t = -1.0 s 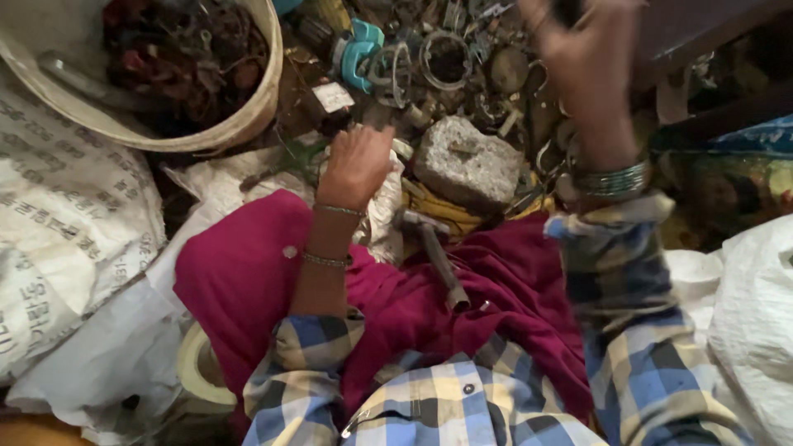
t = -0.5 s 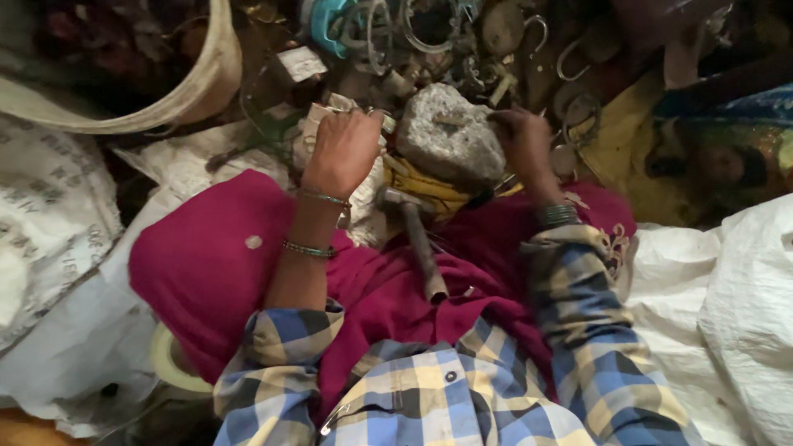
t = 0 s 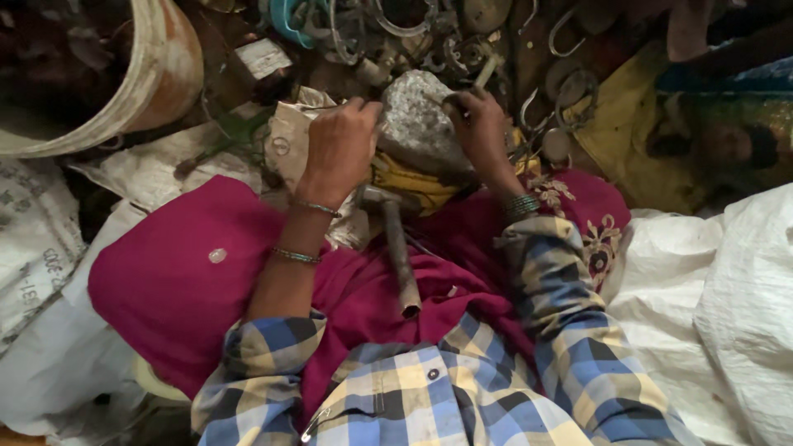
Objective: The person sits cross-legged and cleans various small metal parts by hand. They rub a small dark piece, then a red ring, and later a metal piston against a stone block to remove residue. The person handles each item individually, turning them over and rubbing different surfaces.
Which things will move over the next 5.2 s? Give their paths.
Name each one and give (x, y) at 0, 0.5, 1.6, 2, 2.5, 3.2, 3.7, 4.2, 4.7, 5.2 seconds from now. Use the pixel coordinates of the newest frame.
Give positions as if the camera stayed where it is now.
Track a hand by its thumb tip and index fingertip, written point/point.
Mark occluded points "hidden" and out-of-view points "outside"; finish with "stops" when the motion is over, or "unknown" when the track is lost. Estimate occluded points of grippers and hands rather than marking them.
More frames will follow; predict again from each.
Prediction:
small metal transformer with dark coil: (263, 63) (263, 63) (263, 63) (263, 63) (263, 63) (262, 63) (413, 97) (433, 114) (433, 109) (414, 110)
bent metal wire bracket: hidden hidden (500, 36) (467, 83) (464, 56) hidden hidden hidden hidden hidden
small dark magnet-like piece: (456, 108) (605, 50) hidden hidden (517, 68) (500, 122) (496, 127) hidden hidden hidden
left hand: (375, 128)/(377, 110) (379, 131)/(379, 113) (241, 51)/(221, 41) (256, 64)/(238, 52) (276, 83)/(235, 26) (270, 71)/(225, 32) (371, 100)/(374, 78) (391, 143)/(408, 108) (393, 91)/(425, 95) (392, 87)/(401, 89)
right hand: (448, 106)/(449, 96) (582, 53)/(594, 41) (530, 43)/(516, 40) (500, 72)/(491, 71) (504, 57)/(501, 54) (487, 120)/(483, 110) (474, 139)/(486, 87) (467, 138)/(467, 102) (474, 123)/(469, 111) (467, 112)/(460, 106)

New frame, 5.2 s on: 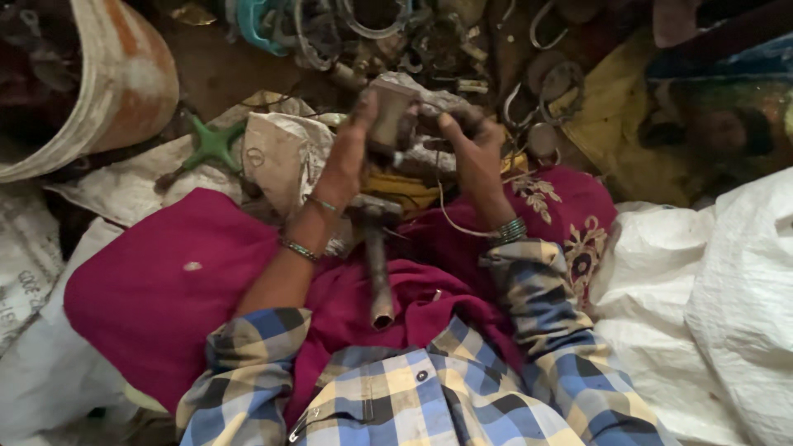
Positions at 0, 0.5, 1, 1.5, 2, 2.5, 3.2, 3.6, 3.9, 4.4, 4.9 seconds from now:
small metal transformer with dark coil: (393, 119) (363, 97) (392, 111) (390, 110) (415, 137) (434, 128) (417, 127) (415, 119) stops
thin dark-handled screwdriver: hidden hidden hidden hidden hidden hidden (380, 131) (331, 133) (301, 135) (337, 123) (326, 131)
left hand: (369, 98)/(383, 97) (343, 86)/(344, 74) (378, 98)/(368, 81) (360, 87)/(390, 90) (418, 115)/(401, 71) (435, 155)/(409, 102) (384, 140)/(372, 131) (332, 136)/(325, 127) (305, 135)/(292, 129) (281, 102)/(293, 111) (300, 103)/(306, 117)
right hand: (447, 117)/(440, 112) (631, 94)/(627, 78) (424, 138)/(429, 130) (403, 164)/(408, 164) (430, 140)/(438, 104) (468, 118)/(450, 110) (412, 150)/(447, 92) (417, 141)/(433, 99) (421, 138)/(432, 100) (481, 93)/(470, 90) (486, 92)/(474, 91)

